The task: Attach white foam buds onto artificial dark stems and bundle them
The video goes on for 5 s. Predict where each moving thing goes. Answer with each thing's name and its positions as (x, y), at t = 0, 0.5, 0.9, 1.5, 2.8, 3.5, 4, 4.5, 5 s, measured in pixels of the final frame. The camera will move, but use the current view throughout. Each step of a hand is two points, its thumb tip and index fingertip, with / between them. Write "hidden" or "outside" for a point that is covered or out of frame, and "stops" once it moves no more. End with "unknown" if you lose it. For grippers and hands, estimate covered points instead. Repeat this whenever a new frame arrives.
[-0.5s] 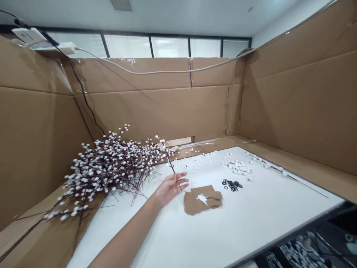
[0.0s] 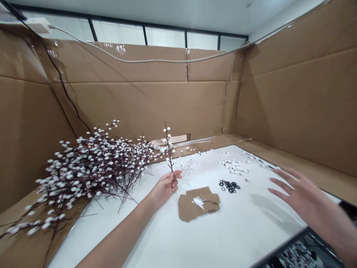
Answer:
dark stem with white buds: (169, 149) (182, 147) (181, 147) (180, 147) (190, 155) (200, 160) (201, 160) (204, 160) (205, 160)
handful of white foam buds: hidden (232, 170) (232, 170) (261, 173) hidden hidden (223, 192) stops
left hand: (176, 174)/(180, 173) (181, 168)/(187, 172) (181, 168)/(186, 172) (181, 169)/(185, 173) (182, 179)/(187, 189) (186, 181)/(189, 192) stops
right hand: (273, 178)/(262, 173) (231, 171)/(229, 171) (233, 171)/(232, 171) (256, 160)/(264, 169) (212, 196)/(218, 198) (206, 190)/(210, 196) (208, 192)/(207, 192) (211, 194)/(205, 190) (211, 195)/(203, 192)

